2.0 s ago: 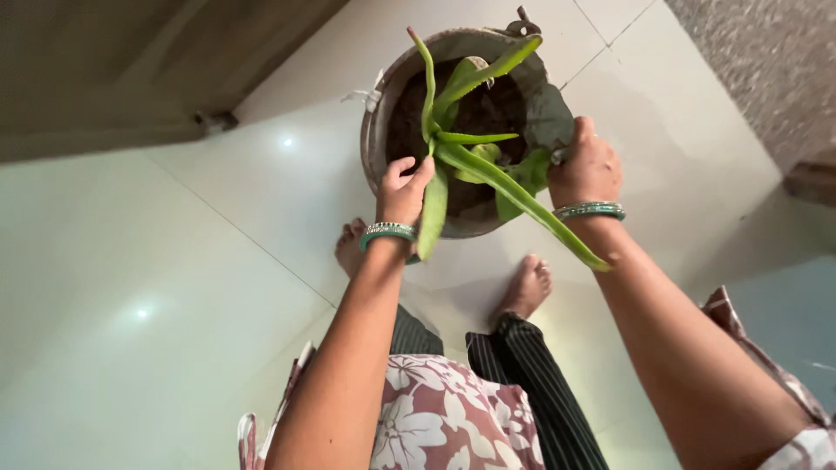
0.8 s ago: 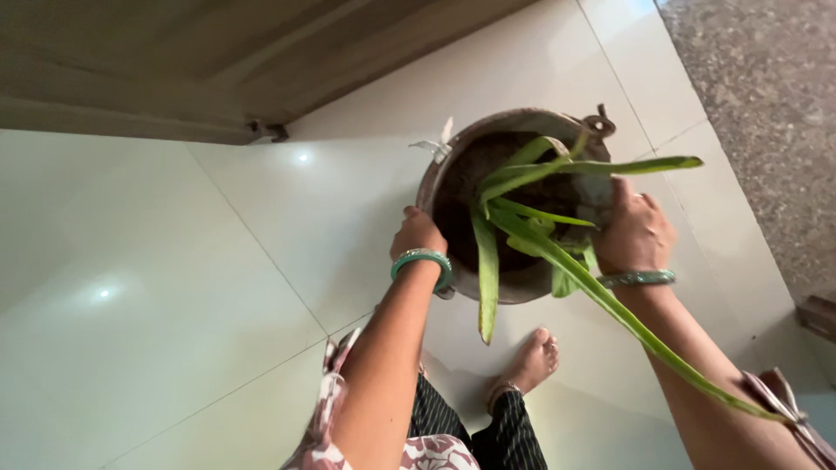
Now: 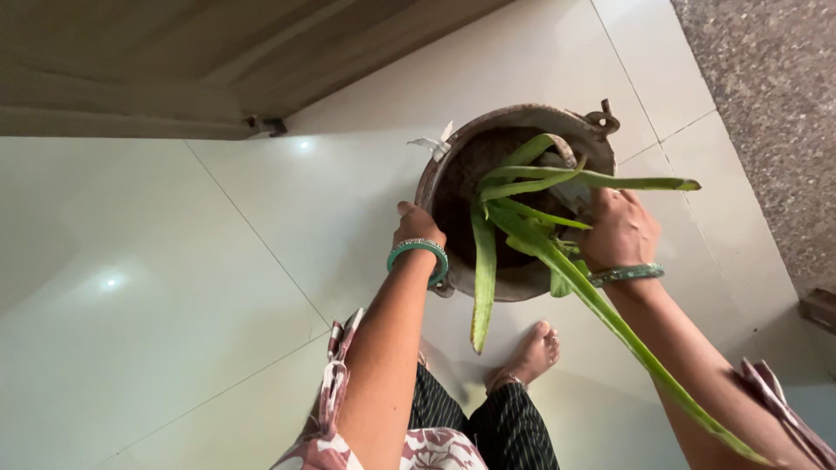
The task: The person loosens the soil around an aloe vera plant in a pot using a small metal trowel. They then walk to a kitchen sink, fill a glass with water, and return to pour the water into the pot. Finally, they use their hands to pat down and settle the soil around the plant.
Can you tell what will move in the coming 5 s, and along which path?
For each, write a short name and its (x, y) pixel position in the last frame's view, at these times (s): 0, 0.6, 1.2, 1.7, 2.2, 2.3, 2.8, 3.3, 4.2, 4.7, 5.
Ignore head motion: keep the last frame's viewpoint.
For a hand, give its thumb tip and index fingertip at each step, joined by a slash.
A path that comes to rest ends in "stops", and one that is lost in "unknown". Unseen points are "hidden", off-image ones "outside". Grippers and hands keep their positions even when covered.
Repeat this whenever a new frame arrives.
small metal trowel: (575, 198) (596, 193) (571, 200) (551, 203) (593, 189) (593, 190) (593, 191) (595, 191) (585, 183) (562, 147) (544, 140)
right hand: (595, 216)/(600, 183) (605, 214)/(618, 187) (599, 226)/(593, 191) (580, 225)/(569, 193) (608, 207)/(608, 176) (615, 201)/(612, 174) (604, 201)/(609, 162) (610, 200)/(614, 164) (601, 198)/(603, 156) (578, 163)/(570, 143) (559, 148)/(550, 123)

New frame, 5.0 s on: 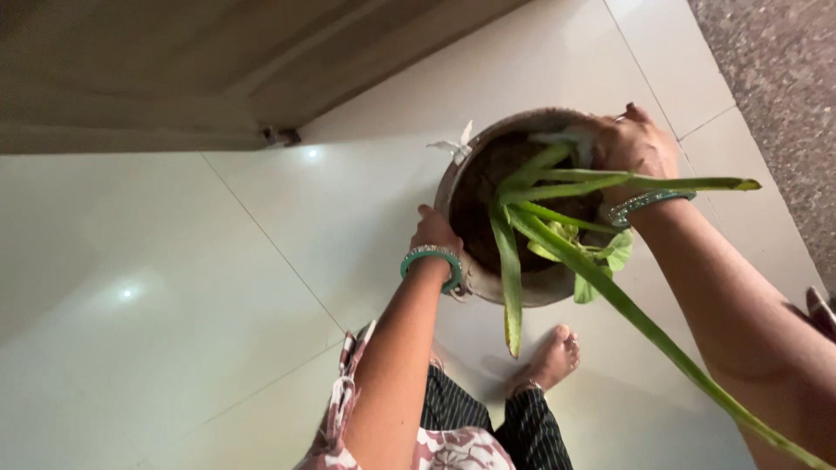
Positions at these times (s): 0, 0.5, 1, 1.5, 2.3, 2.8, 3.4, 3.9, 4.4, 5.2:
small metal trowel: (567, 142) (543, 145) (542, 156) (535, 136) (485, 167) (471, 169) (496, 167) (554, 132) (480, 170) (462, 213)
left hand: (451, 241)/(428, 218) (497, 173)/(522, 110) (519, 165)/(546, 124) (511, 148)/(519, 126) (471, 206)/(481, 155) (466, 216)/(460, 160) (484, 204)/(494, 153) (515, 155)/(550, 122) (462, 207)/(468, 161) (461, 231)/(450, 197)
right hand: (583, 150)/(573, 125) (562, 149)/(547, 129) (628, 148)/(629, 127) (618, 222)/(624, 216) (605, 220)/(612, 218) (607, 218)/(623, 211) (604, 216)/(619, 217) (611, 218)/(618, 216) (612, 211)/(619, 211) (610, 210)/(619, 207)

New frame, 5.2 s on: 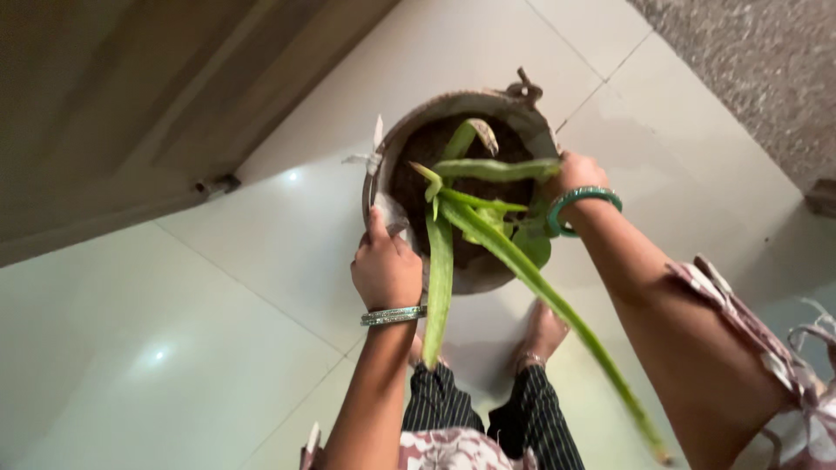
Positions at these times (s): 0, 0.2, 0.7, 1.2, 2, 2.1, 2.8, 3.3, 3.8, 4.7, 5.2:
small metal trowel: (389, 215) (407, 233) (413, 237) (416, 258) (403, 170) (405, 155) (406, 157) (411, 137) (459, 106) (535, 133) (490, 126)
left hand: (394, 233)/(374, 203) (411, 246)/(400, 225) (419, 251)/(411, 232) (434, 266)/(426, 252) (402, 216)/(406, 179) (400, 208)/(407, 169) (396, 204)/(408, 165) (398, 181)/(410, 144) (430, 126)/(454, 115) (485, 150)/(506, 148) (471, 117)/(471, 81)
right hand: (547, 168)/(558, 161) (547, 171)/(558, 165) (549, 173)/(559, 168) (544, 162)/(557, 157) (545, 166)/(561, 163) (546, 169)/(561, 165) (545, 176)/(558, 166) (543, 171)/(557, 167) (543, 167)/(557, 167) (547, 170)/(553, 172) (505, 130)/(488, 101)

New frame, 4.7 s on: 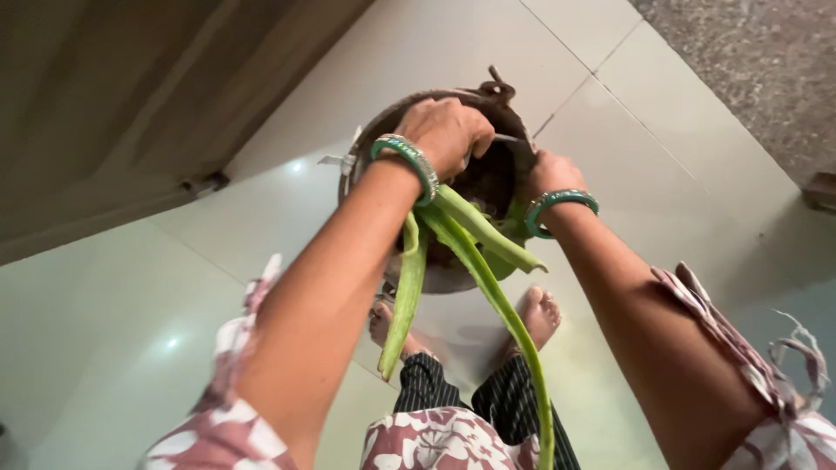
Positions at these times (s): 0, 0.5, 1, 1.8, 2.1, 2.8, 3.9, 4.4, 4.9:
small metal trowel: (503, 138) (453, 133) (497, 163) (478, 195) (482, 198) (500, 186) (507, 189) (478, 191) (500, 176)
left hand: (453, 156)/(474, 154) (439, 122)/(438, 86) (363, 241)/(340, 225) (371, 246)/(348, 232) (373, 240)/(339, 221) (375, 243)/(342, 224) (371, 239)/(339, 223) (389, 273)/(366, 264) (396, 291)/(370, 266)
right hand: (524, 174)/(531, 175) (470, 136)/(452, 107) (519, 176)/(516, 122) (509, 218)/(506, 169) (501, 224)/(508, 168) (539, 189)/(542, 153) (538, 205)/(532, 161) (517, 199)/(507, 165) (536, 166)/(534, 134)

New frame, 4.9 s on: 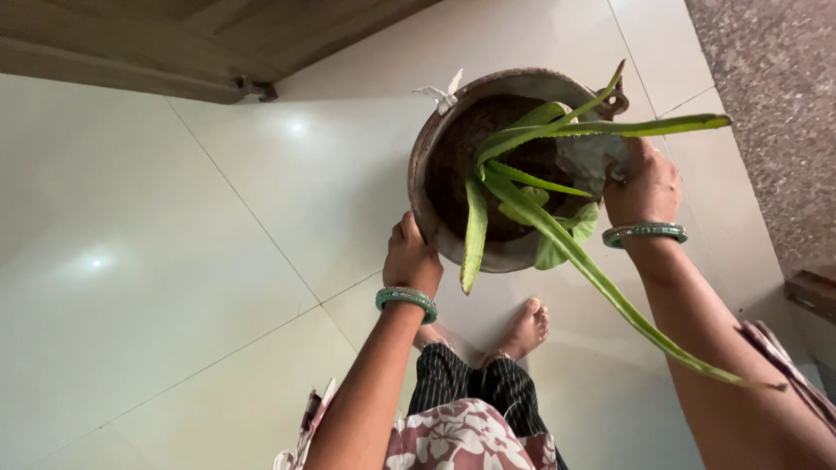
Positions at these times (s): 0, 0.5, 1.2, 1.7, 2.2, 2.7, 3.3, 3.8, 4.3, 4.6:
left hand: (430, 248)/(412, 216) (441, 248)/(419, 218) outside unknown
right hand: (611, 166)/(620, 135) (630, 196)/(640, 158) outside unknown

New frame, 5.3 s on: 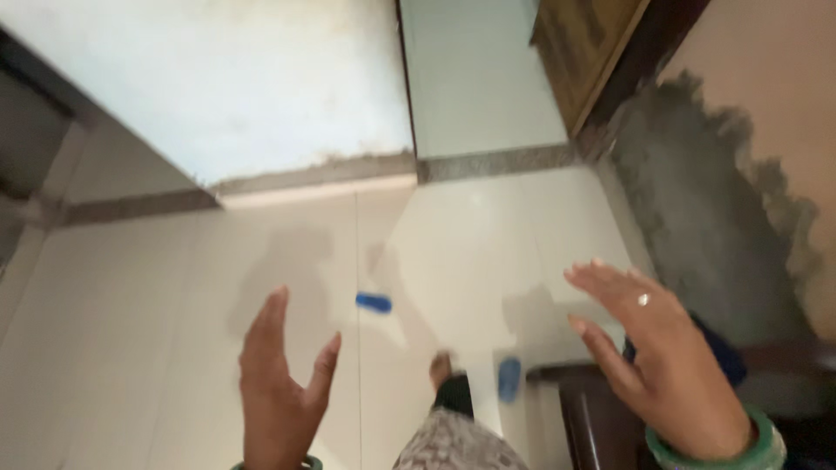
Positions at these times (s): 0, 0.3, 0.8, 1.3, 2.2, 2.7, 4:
left hand: (335, 343)/(281, 295) (416, 143)/(389, 82) outside outside outside outside outside
right hand: (581, 330)/(577, 277) (605, 187)/(612, 151) outside outside outside outside outside

